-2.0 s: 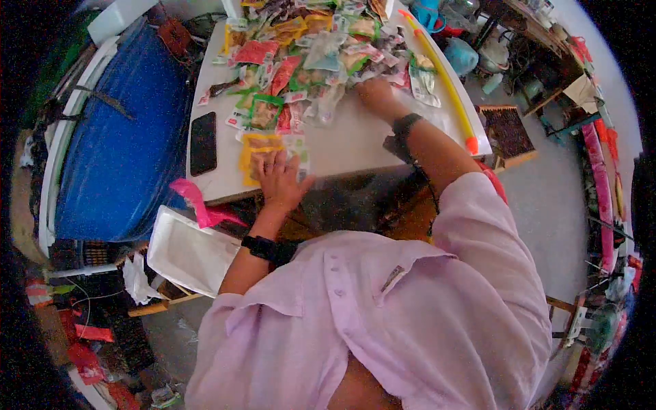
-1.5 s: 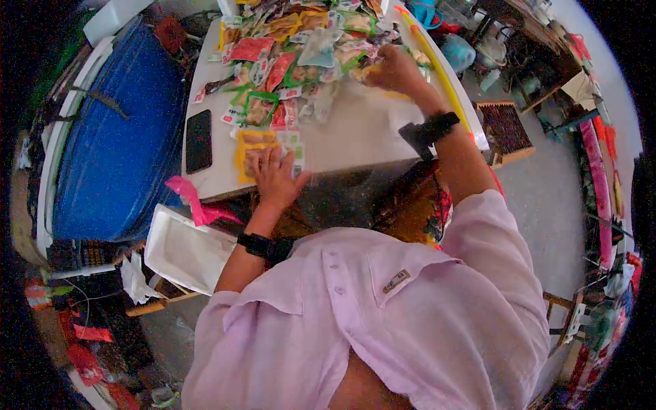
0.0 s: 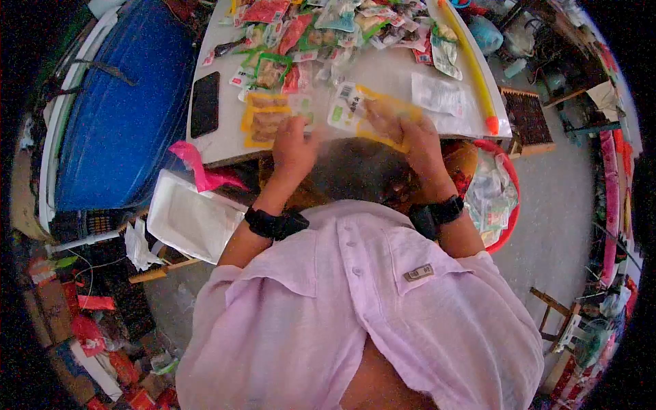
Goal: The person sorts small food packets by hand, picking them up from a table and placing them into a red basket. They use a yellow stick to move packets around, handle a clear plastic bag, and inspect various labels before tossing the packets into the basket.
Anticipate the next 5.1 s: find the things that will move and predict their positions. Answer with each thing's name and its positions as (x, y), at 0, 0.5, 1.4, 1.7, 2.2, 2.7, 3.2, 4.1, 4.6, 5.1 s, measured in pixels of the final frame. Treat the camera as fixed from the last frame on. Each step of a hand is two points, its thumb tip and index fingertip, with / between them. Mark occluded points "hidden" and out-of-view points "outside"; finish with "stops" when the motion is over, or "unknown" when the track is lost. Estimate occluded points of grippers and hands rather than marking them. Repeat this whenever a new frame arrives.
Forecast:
clear plastic bag with yellow snack packet: (277, 119) (280, 120) (272, 122) (265, 123) (274, 127) (273, 112) (300, 135) (529, 193) (489, 205) (488, 195)
yellow snack packet: (374, 116) (379, 119) (320, 119) (307, 125) (281, 115) (278, 101) (304, 136) (529, 195) (488, 207) (488, 196)
left hand: (318, 130)/(306, 122) (325, 132)/(317, 127) (324, 132)/(318, 130) (325, 136)/(320, 133) (327, 147)/(319, 132) (277, 123)/(277, 108) (266, 115)/(279, 108) (326, 182)/(330, 178) (324, 198)/(322, 194) (320, 197)/(319, 191)
right hand: (402, 121)/(398, 110) (402, 121)/(398, 112) (333, 134)/(332, 119) (342, 130)/(342, 129) (328, 122)/(325, 118) (354, 114)/(353, 110) (374, 104)/(378, 79) (540, 193)/(539, 185) (503, 206)/(503, 210) (484, 197)/(487, 197)

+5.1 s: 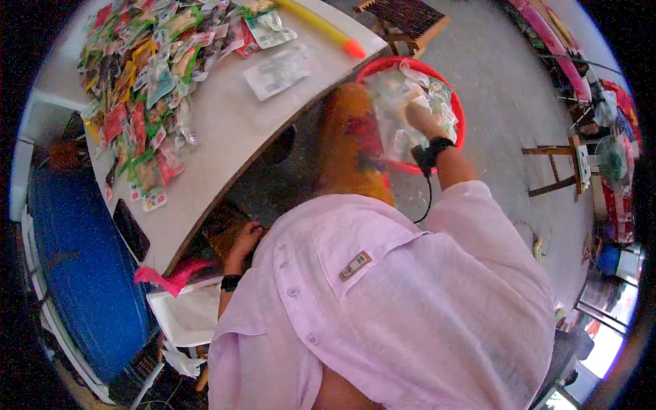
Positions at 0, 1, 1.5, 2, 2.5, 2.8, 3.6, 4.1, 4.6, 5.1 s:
clear plastic bag with yellow snack packet: (408, 111) hidden hidden hidden hidden hidden (383, 124) stops
yellow snack packet: (409, 112) hidden hidden hidden hidden hidden (383, 125) stops
clear plastic bag: hidden hidden hidden (200, 314) (185, 319) (131, 271) (174, 180) (179, 222) (179, 209) (137, 195)
left hand: (260, 230)/(258, 225) (212, 301)/(199, 304) (224, 311)/(211, 312) (224, 315)/(212, 316) (180, 341)/(180, 340) (137, 284)/(137, 282) (195, 188)/(180, 185) (199, 208)/(195, 208) (191, 213)/(177, 204) (159, 213)/(150, 208)
right hand: (410, 113)/(413, 111) (346, 106)/(346, 96) (348, 104)/(349, 95) (351, 103)/(351, 93) (347, 104)/(345, 97) (290, 104)/(290, 94) (197, 183)/(201, 182) (198, 200)/(203, 198) (191, 197)/(196, 195) (190, 131)/(196, 118)

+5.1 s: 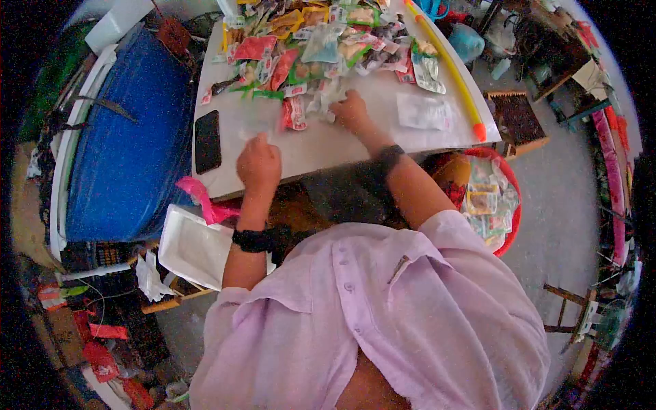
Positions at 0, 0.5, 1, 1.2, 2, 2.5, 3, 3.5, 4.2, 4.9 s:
clear plastic bag: (258, 118) (267, 122) (271, 123) (276, 123) (284, 133) (278, 134) (276, 130) (273, 131) (277, 133) (274, 140)
teal and clear snack packet: (327, 99) (347, 116) (347, 142) (349, 150) (313, 139) (284, 136) (275, 134) (272, 135) (274, 136) (270, 141)
teal and clear snack packet: (323, 43) (323, 43) (323, 43) (323, 43) (323, 43) (323, 43) (320, 42) (334, 59) (364, 101) (335, 140)
left hand: (268, 146)/(262, 137) (300, 152)/(295, 148) (305, 145)/(301, 145) (313, 149)/(310, 149) (326, 157)/(323, 150) (316, 154)/(315, 151) (314, 154)/(311, 156) (317, 155)/(313, 151) (315, 158)/(312, 154) (333, 152)/(328, 153)
right hand: (333, 106)/(341, 99) (369, 128)/(370, 122) (381, 149)/(377, 144) (377, 148)/(372, 145) (348, 155)/(348, 146) (329, 148)/(325, 142) (326, 57)/(328, 50) (355, 69)/(354, 65) (381, 132)/(379, 120) (383, 130)/(381, 126)

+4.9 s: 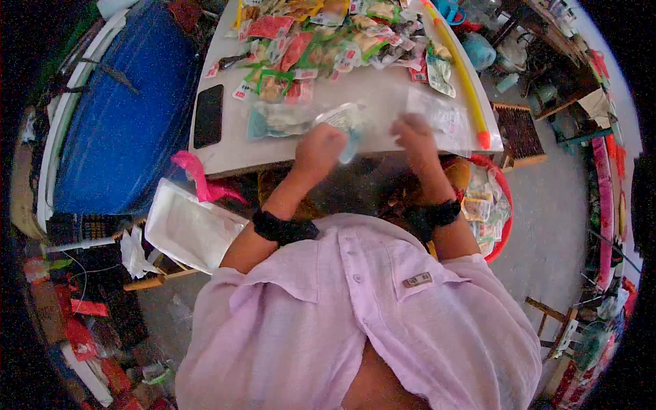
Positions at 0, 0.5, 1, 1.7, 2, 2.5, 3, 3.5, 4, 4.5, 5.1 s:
clear plastic bag: (283, 119) (288, 117) (289, 119) (291, 122) (294, 126) (288, 127) (281, 133) (285, 109) (340, 149) (433, 189) (507, 216)
teal and clear snack packet: (279, 120) (284, 118) (285, 120) (284, 123) (287, 118) (285, 119) (279, 128) (285, 109) (338, 152) (432, 190) (505, 216)
teal and clear snack packet: (342, 128) (366, 153) (371, 130) (333, 140) (304, 137) (286, 134) (277, 138) (286, 112) (345, 154) (438, 193) (504, 218)
left hand: (342, 139)/(336, 139) (332, 155)/(330, 150) (318, 150)/(310, 143) (318, 148)/(313, 147) (320, 154)/(315, 154) (314, 161)/(309, 160) (317, 169)/(313, 151) (268, 125)/(270, 115) (310, 139)/(318, 131) (338, 156)/(345, 147) (324, 174)/(325, 170)
right hand: (395, 123)/(393, 119) (403, 139)/(395, 134) (409, 137)/(404, 137) (361, 156)/(356, 146) (344, 155)/(342, 142) (329, 159)/(329, 152) (327, 151)/(326, 147) (354, 111)/(352, 108) (360, 156)/(359, 130) (440, 186)/(442, 175) (526, 213)/(527, 218)

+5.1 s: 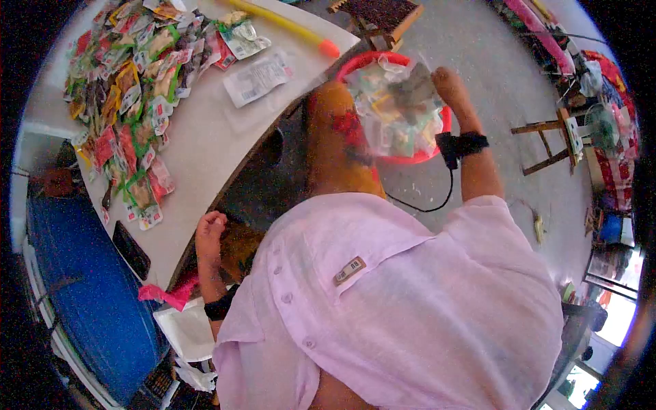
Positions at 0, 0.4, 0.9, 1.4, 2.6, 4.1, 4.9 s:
clear plastic bag: (412, 94) (385, 85) (374, 76) hidden hidden hidden hidden
teal and clear snack packet: (410, 96) (383, 87) (372, 78) hidden hidden hidden hidden
teal and clear snack packet: (412, 97) (385, 88) (374, 78) hidden hidden hidden hidden
clear plastic bag: hidden hidden hidden hidden (206, 323) (190, 213) (169, 208)
left hand: (220, 220)/(220, 214) (228, 238)/(226, 234) (220, 259)/(220, 256) (209, 294)/(203, 292) (232, 324)/(220, 323) (182, 202)/(170, 201) (183, 223)/(177, 219)
right hand: (432, 74)/(438, 77) (406, 68)/(407, 67) (398, 49)/(404, 46) (339, 80)/(335, 75) (319, 109)/(315, 103) (181, 204)/(185, 203) (183, 214)/(182, 212)

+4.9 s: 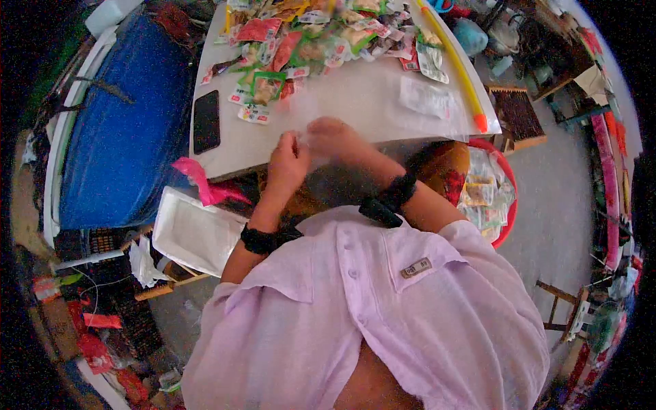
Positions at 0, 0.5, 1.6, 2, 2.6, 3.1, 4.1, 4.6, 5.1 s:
clear plastic bag: (302, 123) (202, 126) (256, 111) (255, 111) (262, 108) (274, 111) (295, 116) (290, 109) (287, 111)
green-edged snack packet: (265, 92) (266, 93) (319, 117) (319, 116) (333, 113) (332, 115) (300, 118) (289, 112) (287, 113)
red snack packet: (291, 93) (287, 96) (305, 86) stops
left hand: (302, 144)/(296, 137) (203, 152)/(191, 141) (292, 132)/(285, 123) (292, 131)/(285, 123) (297, 128)/(293, 127) (306, 131)/(301, 131) (311, 138)/(308, 131) (314, 137)/(310, 136) (313, 139)/(311, 138)
right hand: (312, 138)/(309, 136) (284, 114)/(282, 107) (338, 112)/(347, 102) (339, 102)/(344, 107) (355, 94)/(357, 104) (350, 105)/(357, 105) (326, 131)/(330, 121) (343, 73)/(343, 76) (337, 79)/(340, 74)

